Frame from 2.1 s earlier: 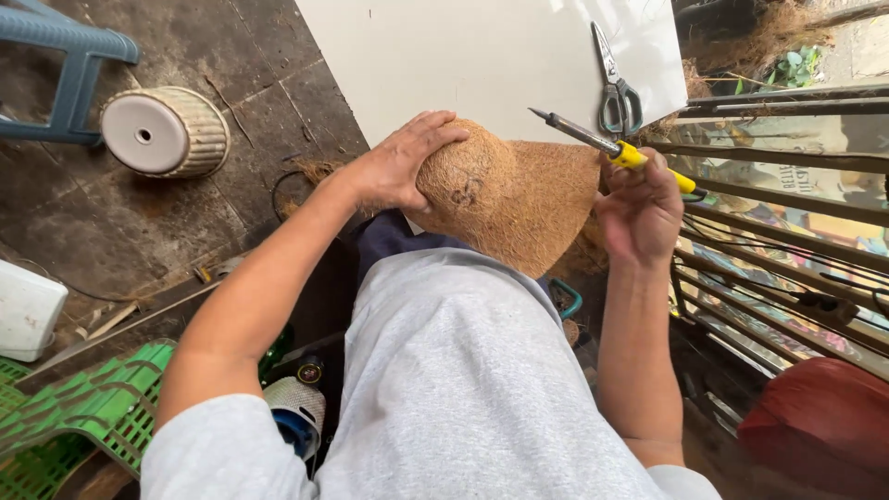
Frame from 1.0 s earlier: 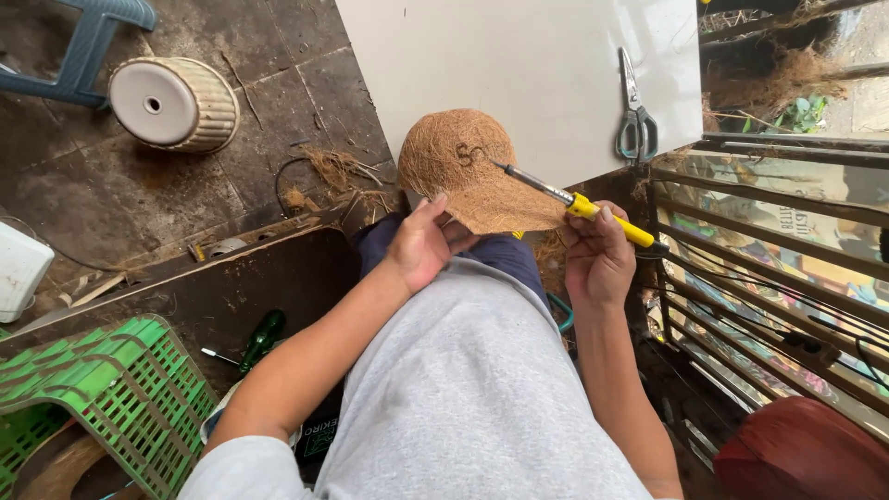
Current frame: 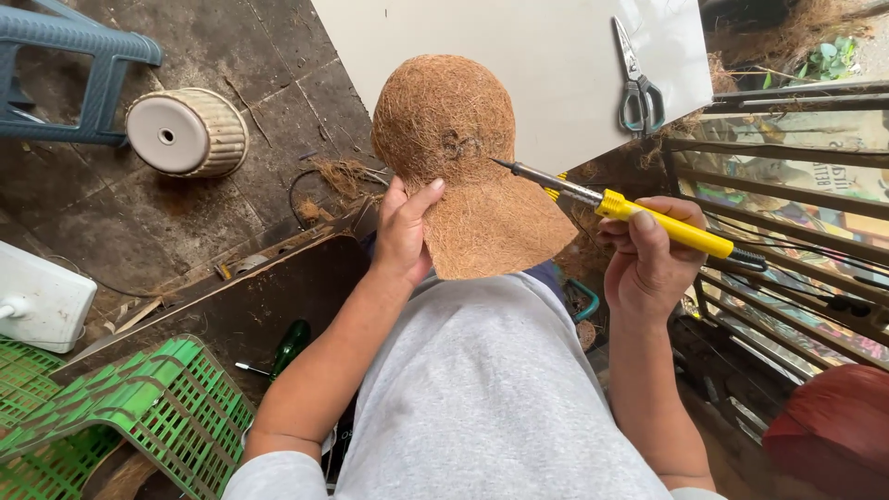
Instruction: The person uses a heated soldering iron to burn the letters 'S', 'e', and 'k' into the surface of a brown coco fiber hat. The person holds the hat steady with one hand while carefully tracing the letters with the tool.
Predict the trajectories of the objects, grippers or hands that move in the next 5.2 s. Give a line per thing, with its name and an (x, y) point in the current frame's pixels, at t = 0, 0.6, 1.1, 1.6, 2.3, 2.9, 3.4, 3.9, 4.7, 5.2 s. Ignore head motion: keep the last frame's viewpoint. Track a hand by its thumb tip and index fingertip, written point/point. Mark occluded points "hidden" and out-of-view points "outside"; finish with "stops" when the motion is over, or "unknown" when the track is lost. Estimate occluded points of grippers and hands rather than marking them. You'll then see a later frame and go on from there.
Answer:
brown coco fiber hat: (465, 167) (473, 177) (472, 175) (472, 169) (496, 153) (542, 151) (539, 143) (535, 140) (541, 150) (538, 153)
yellow-handled soldering iron: (613, 206) (609, 212) (627, 212) (628, 217) (628, 222) (690, 211) (683, 204) (676, 202) (675, 209) (674, 213)
left hand: (442, 182)/(398, 179) (453, 191)/(409, 186) (442, 191)/(401, 183) (444, 183)/(398, 178) (484, 174)/(436, 165) (527, 192)/(501, 176) (524, 183)/(498, 169) (523, 179)/(498, 165) (535, 177)/(509, 157) (530, 183)/(505, 166)
right hand: (644, 215)/(649, 201) (634, 220)/(646, 210) (664, 245)/(664, 213) (661, 240)/(673, 223) (627, 245)/(663, 230) (695, 237)/(727, 224) (690, 235)/(722, 219) (684, 235)/(716, 218) (678, 240)/(714, 221) (676, 244)/(712, 225)

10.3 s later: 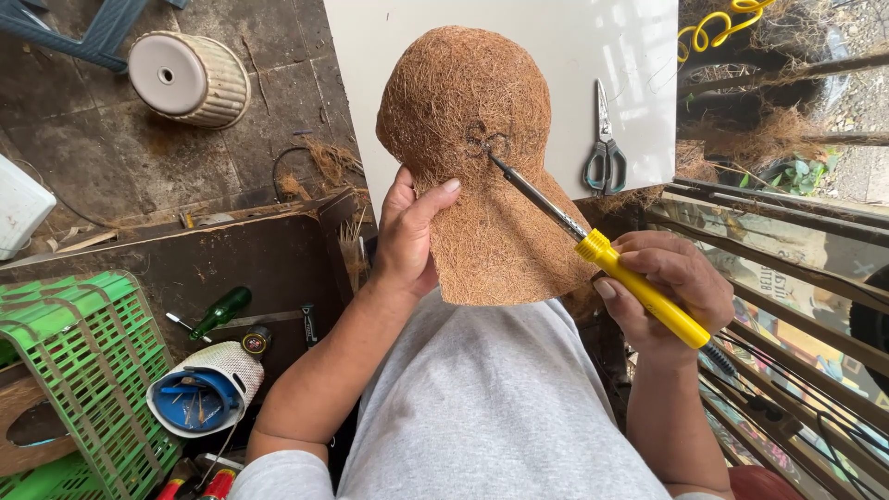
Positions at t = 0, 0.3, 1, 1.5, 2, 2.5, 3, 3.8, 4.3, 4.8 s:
brown coco fiber hat: (475, 165) (477, 165) (478, 169) (483, 172) (489, 178) (492, 181) (495, 179) (493, 186) (496, 189) (494, 193)
yellow-handled soldering iron: (596, 247) (600, 244) (608, 242) (618, 241) (629, 241) (634, 237) (641, 237) (645, 238) stops
left hand: (452, 187)/(440, 159) (453, 187)/(441, 154) (455, 189)/(441, 157) (458, 190)/(450, 155) (462, 192)/(459, 147) (460, 194)/(459, 152) (465, 190)/(466, 149) (462, 194)/(461, 160) stops
right hand: (605, 276)/(631, 268) (609, 276)/(635, 267) (617, 272)/(636, 258) (633, 276)/(651, 252) (655, 278)/(663, 251) (654, 274)/(670, 249) (660, 272)/(675, 246) (664, 272)/(681, 247) (670, 273)/(687, 248) (671, 273)/(685, 250)

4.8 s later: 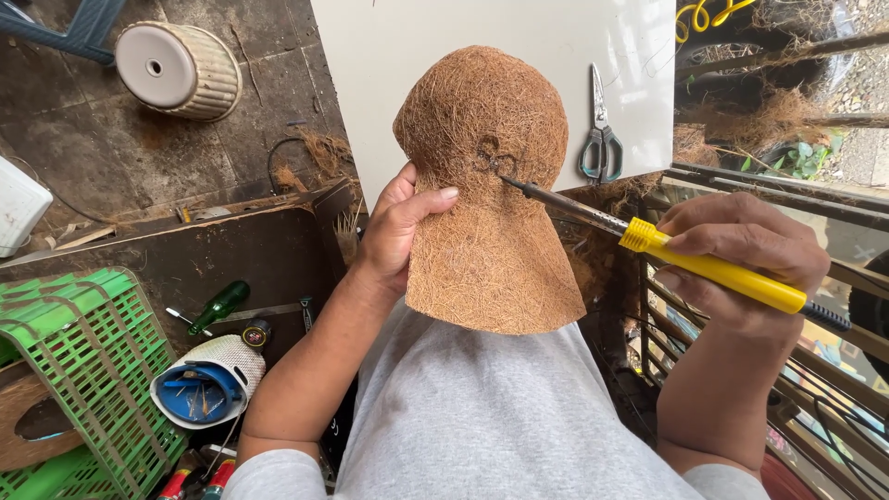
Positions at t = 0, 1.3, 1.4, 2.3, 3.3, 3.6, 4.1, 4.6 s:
brown coco fiber hat: (483, 189) (489, 197) (483, 204) (476, 213) (472, 221) (471, 222) stops
yellow-handled soldering iron: (640, 236) (672, 234) (674, 232) (665, 236) (658, 245) stops
left hand: (452, 196)/(454, 160) (449, 202)/(458, 163) (444, 195)/(456, 157) (449, 165)/(466, 153) (437, 178)/(423, 150) (442, 182)/(462, 150) (435, 182)/(436, 148) (432, 182)/(421, 152)
right hand: (663, 269)/(677, 245) (695, 272)/(714, 244) (696, 272)/(718, 243) (691, 275)/(705, 246) (687, 282)/(698, 255) stops

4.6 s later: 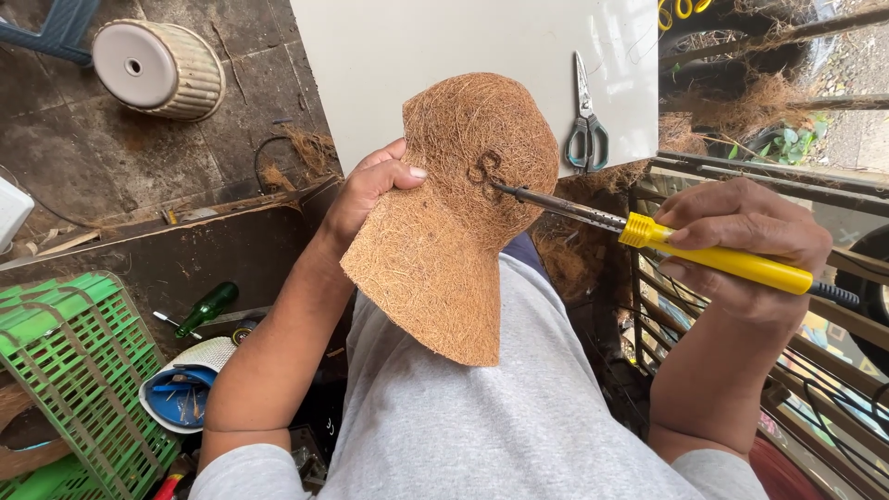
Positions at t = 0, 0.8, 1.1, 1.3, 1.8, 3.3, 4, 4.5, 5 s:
brown coco fiber hat: (450, 214) (448, 214) (449, 211) (447, 209) (447, 208) (445, 204) (446, 201) (449, 192) (467, 139)
yellow-handled soldering iron: (639, 231) (635, 230) (634, 230) (633, 230) (634, 228) (633, 227) (635, 225) (660, 234) (656, 208)
left hand: (414, 173)/(404, 144) (413, 177)/(413, 143) (411, 174)/(405, 145) (414, 179)/(436, 146) (410, 174)/(417, 145) (411, 176)/(436, 127) (412, 174)/(437, 130) (409, 170)/(430, 135) (421, 165)/(400, 144)
right hand: (669, 267)/(677, 240) (664, 270)/(675, 240) (668, 268)/(674, 239) (663, 271)/(672, 236) (657, 268)/(671, 236) (657, 265)/(671, 235) (660, 265)/(675, 233) (688, 274)/(703, 243) (661, 259)/(697, 239)

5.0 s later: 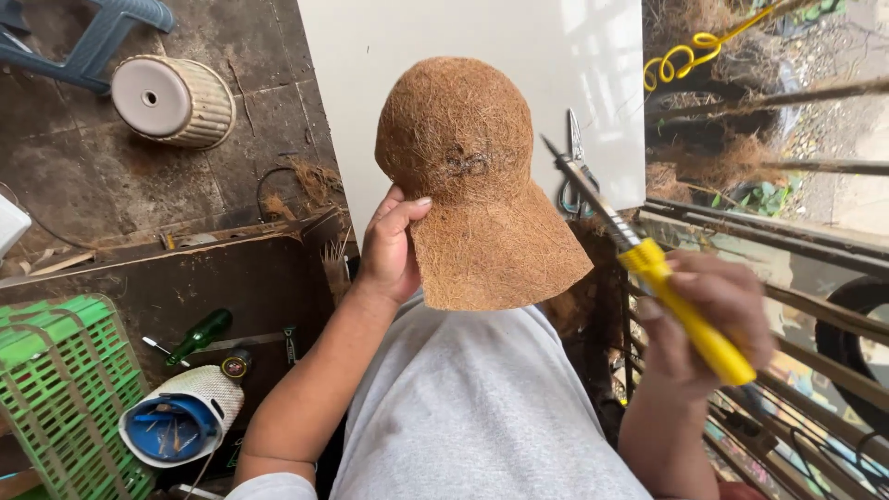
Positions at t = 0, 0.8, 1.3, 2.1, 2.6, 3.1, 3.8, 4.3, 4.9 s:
yellow-handled soldering iron: (643, 260) (556, 269) (550, 266) (563, 264) (564, 269) (557, 270) (557, 270) (553, 272) (550, 274)
left hand: (425, 208)/(404, 185) (439, 209)/(439, 190) (442, 202)/(441, 184) (444, 200)/(444, 180) (446, 203)/(448, 180) (444, 202)/(446, 179) (445, 204)/(447, 180) (450, 204)/(450, 178) (449, 198)/(451, 172)
right hand: (648, 306)/(681, 289) (551, 295)/(566, 296) (541, 296)/(557, 293) (553, 294)/(572, 292) (551, 295)/(570, 295) (547, 300)/(564, 297) stops

